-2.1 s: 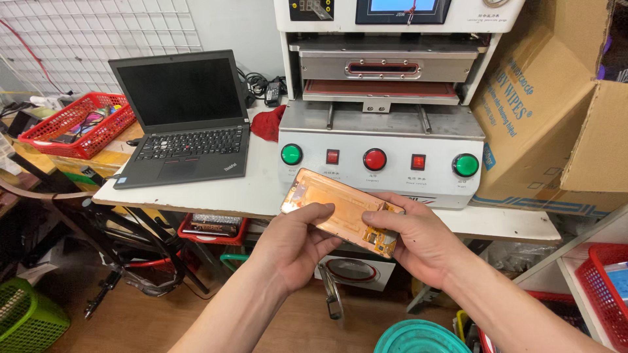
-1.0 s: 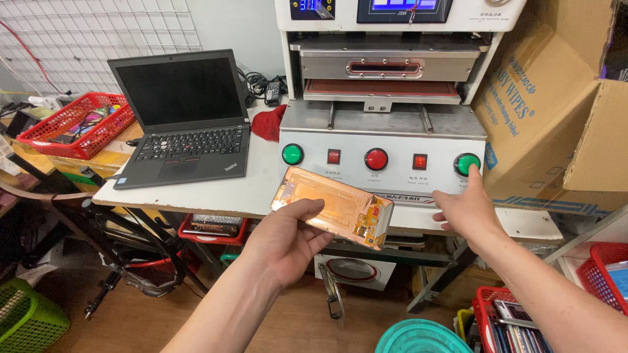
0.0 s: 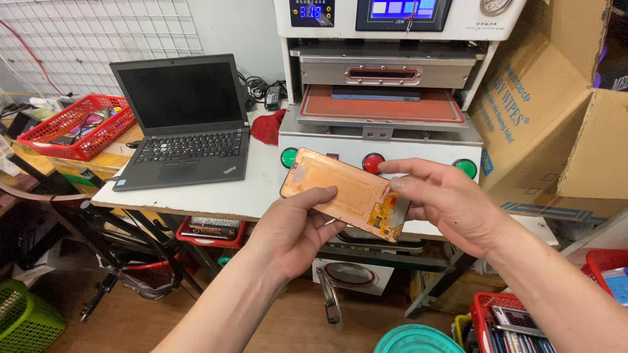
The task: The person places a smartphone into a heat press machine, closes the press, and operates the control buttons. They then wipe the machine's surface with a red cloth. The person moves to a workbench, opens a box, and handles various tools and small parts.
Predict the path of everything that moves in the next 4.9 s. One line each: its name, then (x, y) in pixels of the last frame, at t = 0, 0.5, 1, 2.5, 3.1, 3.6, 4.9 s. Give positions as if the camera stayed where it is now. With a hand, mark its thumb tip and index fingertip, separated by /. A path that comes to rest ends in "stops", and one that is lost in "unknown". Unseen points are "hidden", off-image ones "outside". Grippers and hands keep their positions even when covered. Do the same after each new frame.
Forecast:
smartphone screen with copper back: (345, 194) (358, 187) (358, 129) (348, 81) (348, 77) (348, 78) (359, 81)
left hand: (327, 190)/(329, 183) (343, 181)/(343, 171) (293, 97)/(312, 119) (325, 88)/(324, 86) (326, 88)/(320, 82) (324, 91)/(319, 82) (359, 107)/(344, 88)
right hand: (400, 182)/(379, 173) (403, 184)/(396, 183) (401, 145)/(403, 135) (378, 90)/(380, 84) (379, 87)/(378, 82) (380, 87)/(378, 81) (378, 104)/(384, 84)

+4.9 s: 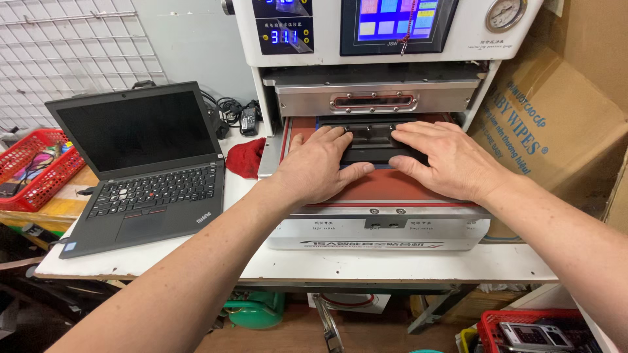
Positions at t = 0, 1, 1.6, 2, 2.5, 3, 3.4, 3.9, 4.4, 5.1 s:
smartphone screen with copper back: (369, 135) (365, 129) (378, 153) (378, 153) (378, 153) (378, 153) (378, 153) (378, 153) hidden hidden
black and blue mold pad: (373, 144) (368, 138) (381, 160) (381, 160) (381, 160) (381, 160) (381, 160) (381, 160) hidden hidden
left hand: (371, 170)/(346, 138) (348, 157)/(326, 140) (348, 152)/(320, 116) (228, 201)/(227, 177) (252, 232)/(247, 205) (276, 246)/(274, 220) (271, 253)/(261, 219) (266, 256)/(258, 221) (270, 253)/(258, 219) (287, 278)/(282, 242)
right hand: (395, 163)/(398, 133) (397, 161)/(410, 129) (448, 134)/(453, 126) (488, 233)/(517, 203) (481, 221)/(502, 224) (510, 241)/(507, 255) (507, 246)/(507, 262) (495, 247)/(505, 265) (498, 248)/(510, 255) (442, 330)/(458, 262)

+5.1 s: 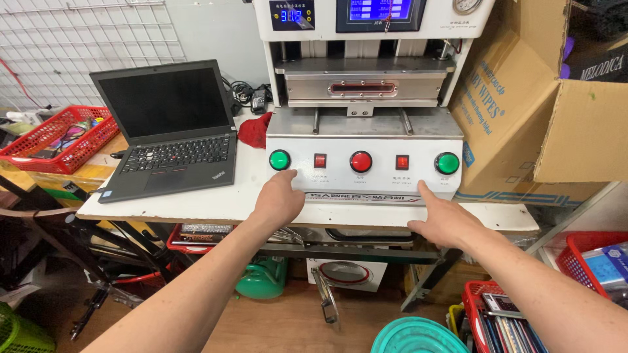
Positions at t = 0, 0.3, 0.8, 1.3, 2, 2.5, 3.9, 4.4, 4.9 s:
red cloth: (254, 130) (254, 130) (254, 130) (254, 130) (254, 130) (254, 130) (240, 104) (300, 50) (450, 105)
left hand: (295, 193)/(291, 171) (302, 200)/(301, 173) (300, 208)/(299, 179) (300, 213)/(299, 181) (297, 216)/(297, 183) (247, 139)/(244, 132) (242, 102)/(242, 100) (319, 74)/(317, 49) (440, 104)/(463, 90)
right hand: (412, 226)/(427, 181) (408, 224)/(424, 177) (408, 220)/(422, 172) (406, 225)/(423, 176) (407, 225)/(417, 176) (378, 181)/(380, 157) (313, 123)/(316, 117) (381, 155)/(379, 150) (415, 188)/(412, 183)

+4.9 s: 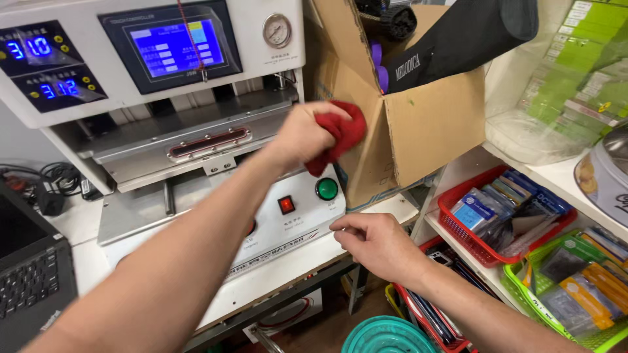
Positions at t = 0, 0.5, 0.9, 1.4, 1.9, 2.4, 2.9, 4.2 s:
red cloth: (338, 134) (289, 136) (239, 157) (117, 161) (86, 195) (97, 222) (203, 207) (254, 197)
left hand: (330, 138)/(346, 122) (297, 149)/(313, 131) (238, 169)/(247, 166) (116, 175)/(131, 159) (86, 201)/(102, 186) (85, 225)/(90, 200) (201, 243)/(206, 232) (129, 279)/(119, 253)
right hand: (336, 235)/(331, 227) (276, 250)/(272, 247) (275, 242)/(272, 243) (267, 229)/(264, 231) (265, 234)/(262, 235) (260, 237)/(257, 238) (264, 229)/(262, 230) (255, 235)/(229, 214)

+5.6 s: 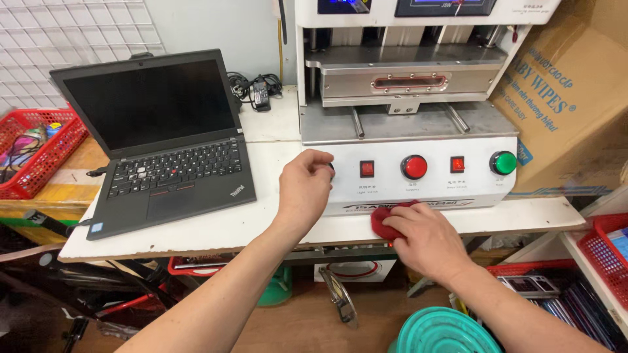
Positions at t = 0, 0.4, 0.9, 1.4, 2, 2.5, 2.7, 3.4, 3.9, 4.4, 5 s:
red cloth: (392, 221) (560, 246) (455, 277) (493, 134) (428, 100) (462, 48) (383, 54) (368, 62) (338, 83) (306, 108) (320, 131)
left hand: (324, 173)/(331, 163) (370, 178)/(375, 172) (396, 177)/(399, 168) (365, 164)/(365, 146) (346, 133)/(330, 124) (335, 136)/(329, 135) (335, 133)/(332, 129) (346, 154)/(345, 132) (343, 161)/(348, 156) (254, 133)/(249, 119) (263, 159)/(265, 143)
right hand: (404, 242)/(393, 224) (538, 217)/(550, 218) (450, 239)/(438, 225) (497, 125)/(480, 114) (427, 92)/(432, 73) (463, 52)/(478, 24) (387, 76)/(385, 46) (362, 57)/(363, 44) (339, 77)/(336, 55) (297, 102)/(296, 82) (337, 142)/(316, 122)

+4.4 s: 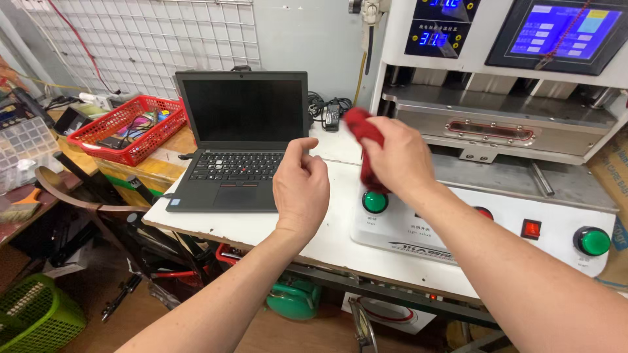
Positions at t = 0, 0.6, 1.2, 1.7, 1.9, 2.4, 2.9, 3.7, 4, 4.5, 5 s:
red cloth: (367, 145) (377, 169) (503, 170) (526, 142) (545, 146) (577, 192) (607, 242) (522, 200) (420, 189) (356, 183) (467, 232)
left hand: (315, 161)/(313, 147) (318, 185)/(322, 171) (403, 197)/(408, 184) (423, 201)/(426, 187) (431, 204)/(432, 189) (445, 209)/(448, 196) (436, 215)/(439, 202) (375, 204)/(377, 193) (331, 189)/(330, 187) (307, 192)/(311, 190) (351, 213)/(357, 206)
right hand: (360, 139)/(362, 121) (392, 183)/(375, 160) (507, 200)/(490, 170) (526, 134)/(523, 111) (558, 120)/(563, 126) (604, 178)/(627, 161) (587, 195)/(600, 194) (526, 193)/(529, 182) (419, 194)/(410, 173) (368, 206)/(357, 181) (470, 246)/(471, 222)

